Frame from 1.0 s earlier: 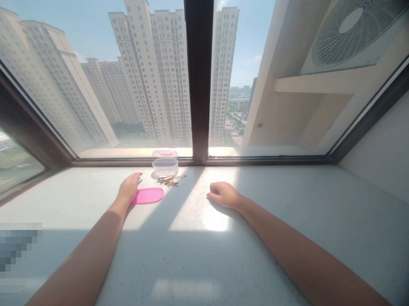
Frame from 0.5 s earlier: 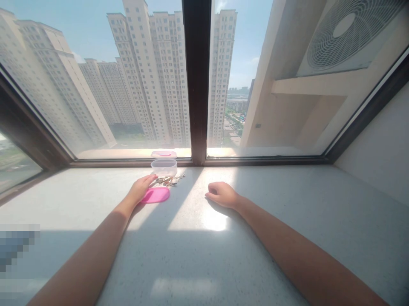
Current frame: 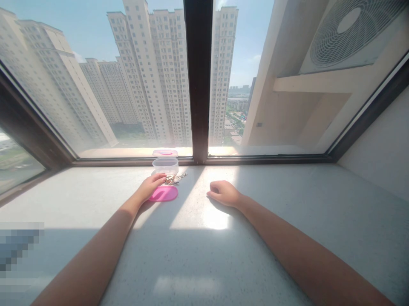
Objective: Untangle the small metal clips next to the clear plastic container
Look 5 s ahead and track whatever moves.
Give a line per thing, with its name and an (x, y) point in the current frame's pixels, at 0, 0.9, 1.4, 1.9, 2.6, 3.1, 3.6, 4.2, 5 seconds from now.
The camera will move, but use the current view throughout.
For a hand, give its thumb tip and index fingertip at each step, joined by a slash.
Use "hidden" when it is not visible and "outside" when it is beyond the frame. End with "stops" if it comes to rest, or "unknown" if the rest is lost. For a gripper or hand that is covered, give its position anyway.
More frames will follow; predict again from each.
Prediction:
pink oval plastic tray: (162, 194) (164, 195) (167, 195) (172, 194) (175, 195) (174, 197) (176, 201) (178, 205) (181, 208)
pile of small metal clips: (173, 179) (174, 180) (175, 180) (177, 180) (179, 181) (181, 182) (183, 184) (186, 186) (188, 189)
left hand: (166, 178)/(168, 177) (160, 177)/(164, 175) (168, 181)/(171, 176) (175, 183)/(174, 175) (181, 188)/(182, 176) (182, 190)/(183, 179) (183, 193)/(185, 182) (184, 196)/(188, 184) (188, 200)/(191, 186)

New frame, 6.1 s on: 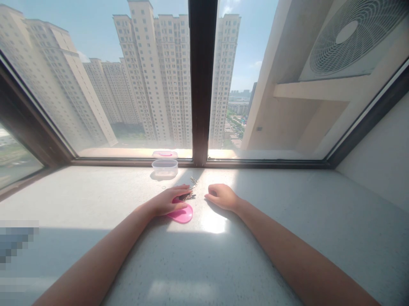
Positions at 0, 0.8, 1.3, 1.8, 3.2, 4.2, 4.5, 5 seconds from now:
pink oval plastic tray: (180, 213) (183, 216) (185, 219) (185, 219) (188, 224) (189, 224) (185, 220) (185, 220)
pile of small metal clips: (189, 193) (191, 196) (193, 198) (194, 197) (195, 204) stops
left hand: (186, 206)/(193, 191) (188, 209)/(196, 193) (190, 211)/(198, 195) (191, 211)/(198, 195) (198, 216)/(205, 206) (195, 215)/(204, 198) (187, 195)/(190, 183) (183, 192)/(184, 184)
right hand: (206, 195)/(213, 198) (207, 195)/(213, 198) (206, 195)/(213, 198) (202, 191)/(208, 194) (191, 189)/(193, 195) (201, 203)/(195, 196) (204, 205)/(199, 196) (204, 206)/(197, 200)

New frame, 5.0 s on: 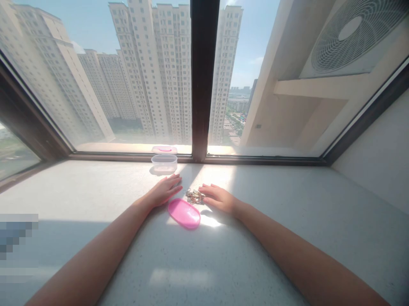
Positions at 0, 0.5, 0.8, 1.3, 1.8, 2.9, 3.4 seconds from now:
left hand: (182, 187)/(183, 179) (180, 181)/(181, 176) (179, 182)/(176, 186) (181, 183)/(182, 179) (182, 179)/(188, 176) (184, 184)/(196, 185) (189, 189)/(199, 187)
right hand: (203, 200)/(196, 194) (203, 199)/(196, 196) (203, 199)/(196, 195) (203, 199)/(197, 194) (203, 199)/(198, 195) (203, 201)/(196, 189) (201, 215)/(192, 194)

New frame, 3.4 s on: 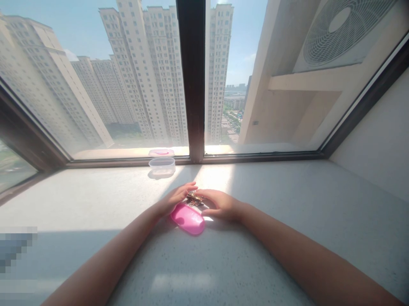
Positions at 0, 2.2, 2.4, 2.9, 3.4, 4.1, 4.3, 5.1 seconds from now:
pink oval plastic tray: (188, 218) (190, 227) stops
clear plastic container: (162, 165) (162, 165) (162, 165) (162, 165) (162, 165) (157, 172) (157, 172) (188, 175)
pile of small metal clips: (195, 201) (188, 208) (188, 208) (188, 208) (189, 205) stops
right hand: (201, 217)/(191, 196) (200, 221)/(186, 204) (200, 220)/(185, 206) (198, 216)/(187, 211) (199, 218)/(188, 209) (199, 219)/(188, 207) (199, 219)/(188, 206) (202, 201)/(195, 189)

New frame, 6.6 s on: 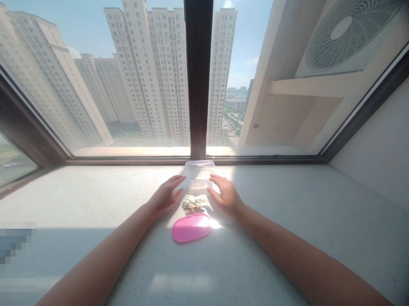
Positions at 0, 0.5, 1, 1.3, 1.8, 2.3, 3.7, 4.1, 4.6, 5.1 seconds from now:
left hand: (181, 189)/(187, 179) (180, 188)/(186, 179) (185, 196)/(185, 197) (188, 208)/(188, 204) (187, 205)/(187, 205) (185, 203)/(184, 203) (185, 197)/(185, 200) (192, 202)/(193, 195) (190, 196)/(191, 200) (188, 194)/(188, 196)
right hand: (210, 189)/(208, 180) (210, 188)/(208, 179) (209, 198)/(203, 192) (206, 208)/(198, 208) (203, 209)/(199, 211) (206, 206)/(201, 209) (210, 195)/(207, 197) (208, 196)/(205, 198) (206, 203)/(200, 200) (205, 204)/(199, 200)

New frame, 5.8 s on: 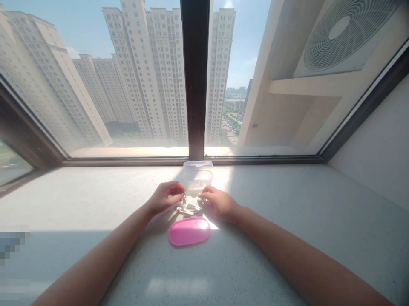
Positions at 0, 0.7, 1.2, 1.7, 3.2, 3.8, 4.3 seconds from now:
small metal clip: (183, 198) (178, 190) (184, 187) (190, 188) (177, 188) (186, 195) (187, 195)
left hand: (182, 197)/(185, 194) (185, 195)/(183, 191) (187, 195)/(187, 179) (196, 193)/(196, 196) (182, 194)/(183, 196) (190, 205)/(191, 202) (189, 207)/(191, 203)
right hand: (205, 205)/(198, 200) (208, 206)/(196, 199) (203, 204)/(198, 203) (206, 207)/(198, 205) (201, 207)/(204, 204) (201, 209)/(201, 208) (201, 209)/(201, 207)

